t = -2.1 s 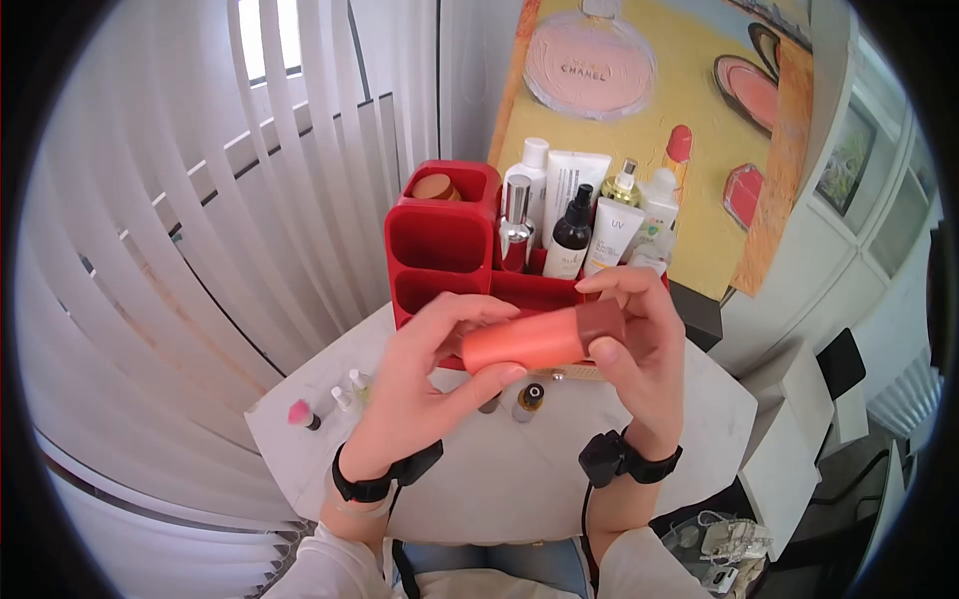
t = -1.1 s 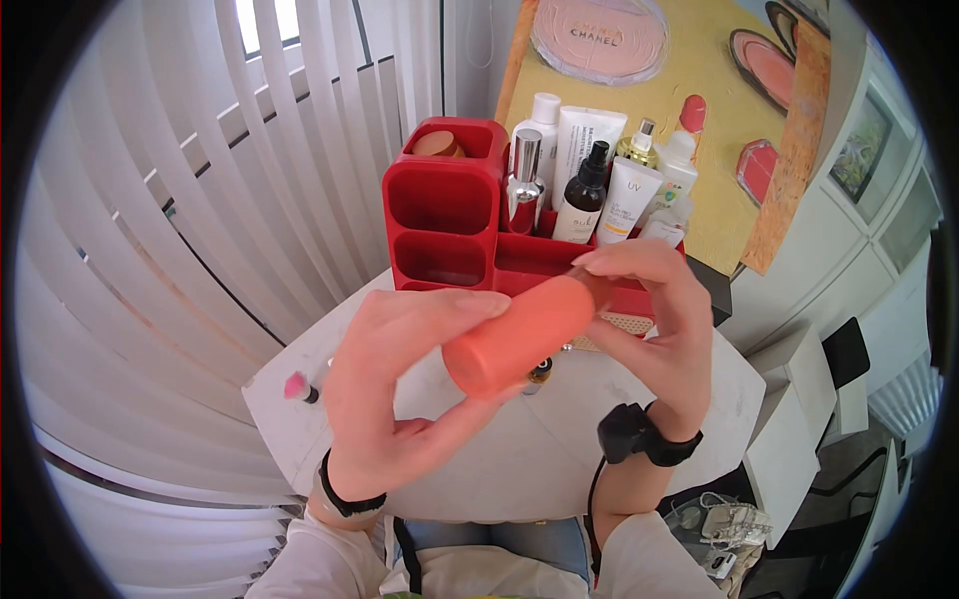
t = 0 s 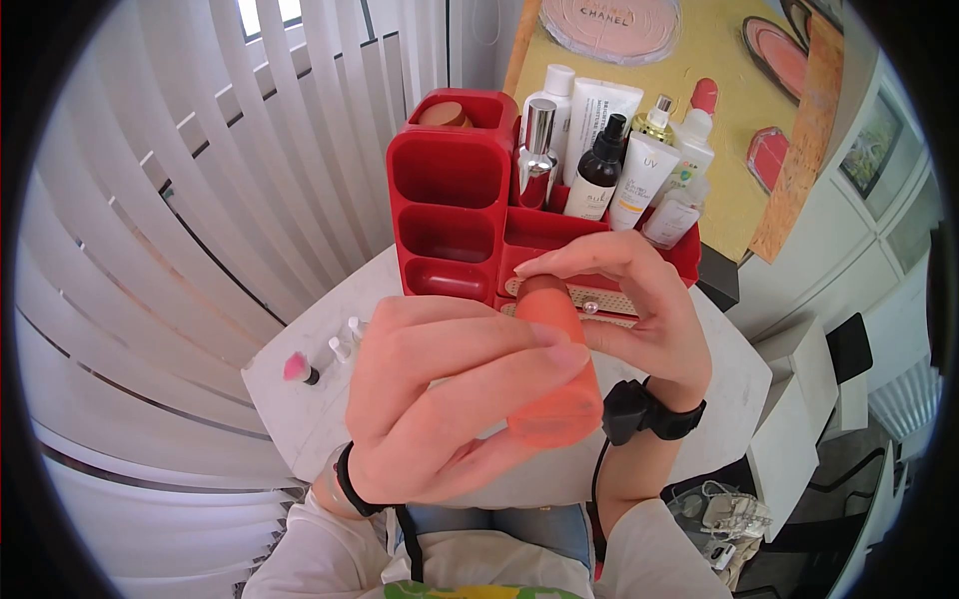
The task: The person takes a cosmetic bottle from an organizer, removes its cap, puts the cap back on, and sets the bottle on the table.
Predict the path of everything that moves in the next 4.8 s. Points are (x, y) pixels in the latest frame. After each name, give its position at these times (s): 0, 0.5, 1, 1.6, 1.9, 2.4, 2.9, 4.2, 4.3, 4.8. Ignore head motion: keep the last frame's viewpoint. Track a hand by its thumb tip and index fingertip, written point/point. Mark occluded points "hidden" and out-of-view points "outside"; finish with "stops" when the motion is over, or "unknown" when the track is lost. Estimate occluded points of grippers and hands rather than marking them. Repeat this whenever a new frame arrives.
coral-orange cosmetic bottle: (554, 374) (561, 371) (561, 373) (562, 328) (548, 333) (540, 367) (527, 328) (535, 357) (536, 359) (533, 351)
brown bottle cap: (541, 286) (539, 282) (538, 287) (599, 317) (601, 341) (611, 345) (583, 308) (589, 350) (591, 344) (591, 331)
left hand: (570, 398)/(571, 349) (585, 415)/(564, 363) (584, 413)/(566, 354) (550, 360)/(564, 288) (562, 369)/(573, 297) (548, 385)/(549, 325) (548, 339)/(543, 293) (537, 382)/(551, 316) (538, 381)/(553, 314) (534, 370)/(544, 306)
right hand: (552, 340)/(546, 266) (552, 335)/(546, 252) (557, 337)/(537, 257) (574, 376)/(593, 257) (542, 402)/(608, 279) (540, 373)/(626, 337) (537, 316)/(596, 309) (572, 383)/(589, 284) (569, 380)/(576, 285) (574, 352)/(567, 267)

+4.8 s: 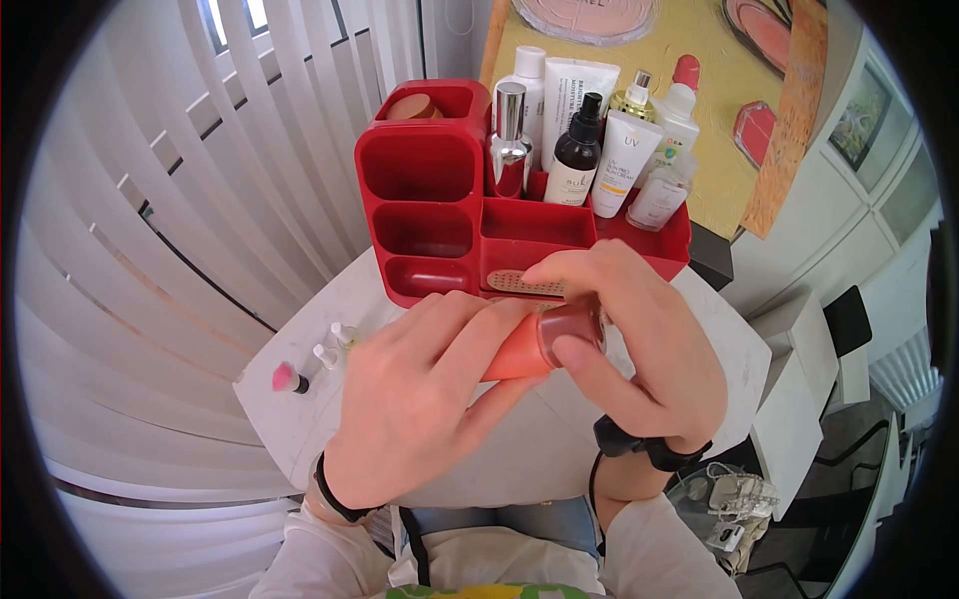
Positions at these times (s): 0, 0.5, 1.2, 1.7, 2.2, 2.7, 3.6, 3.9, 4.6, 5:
coral-orange cosmetic bottle: (512, 352) (504, 346) (502, 350) (507, 356) (509, 352) (491, 352) (467, 340) (465, 332) (460, 321) (458, 314)
brown bottle cap: (571, 329) (572, 324) (571, 328) (572, 335) (634, 334) (619, 375) (588, 377) (578, 382) (542, 376) (539, 375)
left hand: (516, 371)/(520, 304) (517, 371)/(514, 299) (513, 379)/(506, 306) (518, 377)/(522, 314) (514, 376)/(525, 309) (499, 376)/(494, 306) (481, 354)/(469, 297) (474, 349)/(456, 289) (447, 326)/(446, 277) (440, 318)/(446, 271)
right hand: (554, 354)/(542, 262) (564, 354)/(567, 271) (574, 351)/(564, 253) (540, 368)/(535, 275) (607, 394)/(635, 278) (597, 433)/(618, 339) (585, 401)/(594, 332) (581, 410)/(580, 336) (550, 421)/(542, 336) (539, 429)/(547, 331)

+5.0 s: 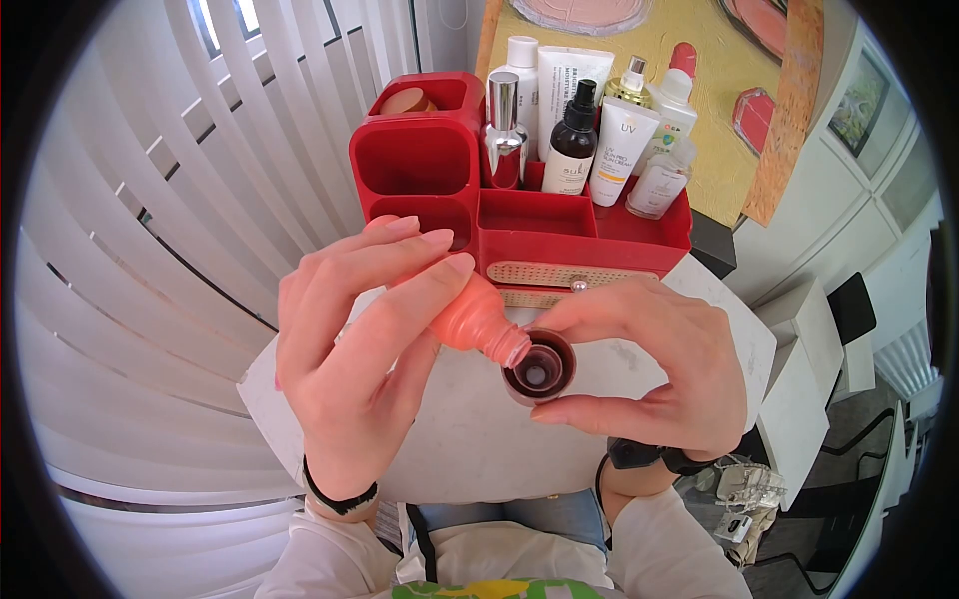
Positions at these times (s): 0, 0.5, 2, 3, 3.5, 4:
coral-orange cosmetic bottle: (454, 307) (451, 301) (431, 286) (423, 280) (452, 307) (447, 311)
left hand: (437, 312)/(440, 264) (436, 310)/(448, 262) (435, 313)/(456, 275) (460, 307)/(494, 308) (472, 337)/(432, 264) (468, 339)/(411, 274)

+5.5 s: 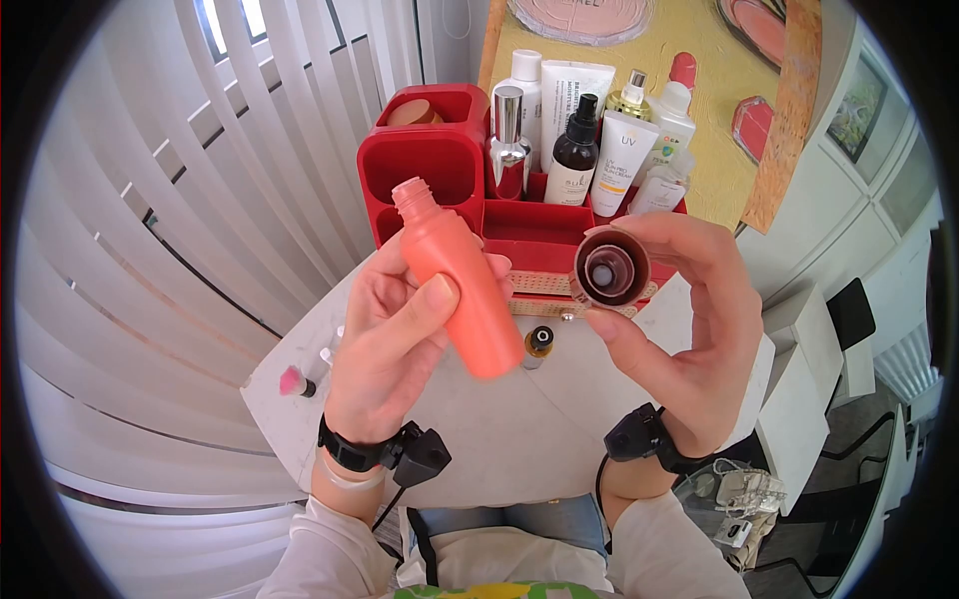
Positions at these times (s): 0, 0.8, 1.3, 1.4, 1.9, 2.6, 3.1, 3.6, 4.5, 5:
coral-orange cosmetic bottle: (465, 289) (436, 288) (427, 279) (427, 279) (421, 269) (441, 286) (455, 317) (461, 318) (454, 303) (462, 308)
brown bottle cap: (610, 268) (603, 277) (595, 279) (595, 281) (554, 309) (573, 318) (566, 316) (571, 323) (554, 307) (555, 316)
left hand: (432, 284)/(468, 229) (341, 258)/(442, 220) (332, 244)/(428, 207) (328, 247)/(425, 205) (422, 276)/(442, 242) (454, 291)/(487, 261) (452, 317)/(488, 296) (467, 325)/(505, 300) (453, 321)/(490, 263) (467, 321)/(502, 270)
right hand: (592, 330)/(623, 226) (588, 345)/(614, 240) (582, 340)/(606, 240) (581, 339)/(607, 244) (563, 358)/(565, 271) (566, 358)/(575, 277) (539, 379)/(583, 251) (539, 361)/(563, 269) (558, 367)/(581, 266) (544, 370)/(566, 274)

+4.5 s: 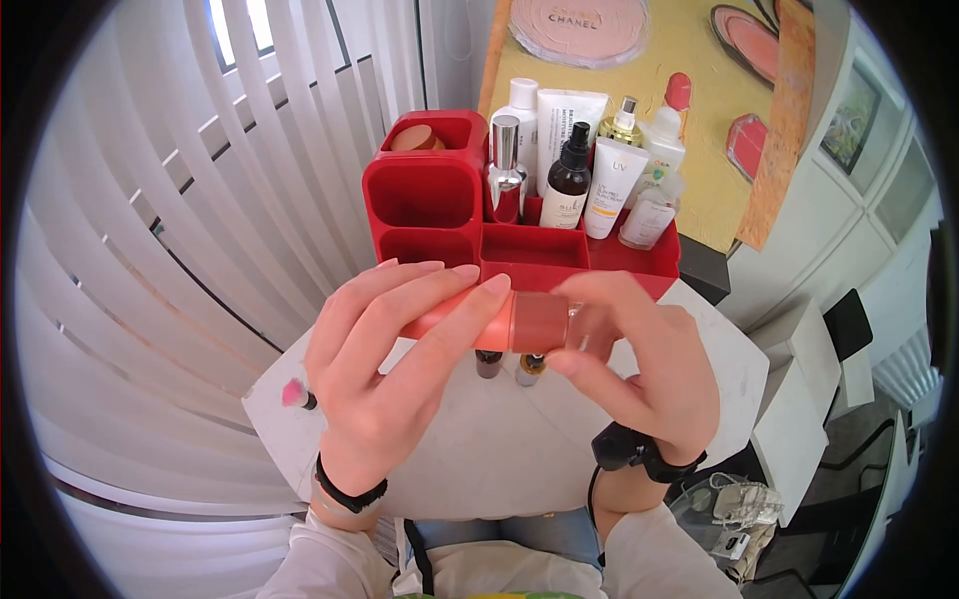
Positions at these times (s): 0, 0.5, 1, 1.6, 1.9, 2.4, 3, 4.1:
coral-orange cosmetic bottle: (453, 317) (460, 322) (474, 348) (507, 294) (440, 348) (459, 306) (450, 302) (480, 389)
brown bottle cap: (544, 322) (545, 330) (545, 347) (641, 303) (522, 327) hidden hidden hidden
left hand: (451, 335)/(485, 282) (464, 335)/(496, 287) (472, 363)/(485, 300) (468, 457)/(295, 189) (478, 398)/(431, 287) (483, 358)/(457, 274) (465, 346)/(443, 283) (400, 416)/(387, 394)
right hand: (548, 377)/(569, 284) (535, 380)/(556, 291) (514, 395)/(548, 306) (642, 310)/(589, 275) (504, 336)/(498, 256) (463, 359)/(474, 290) (456, 343)/(465, 301) (488, 414)/(489, 385)

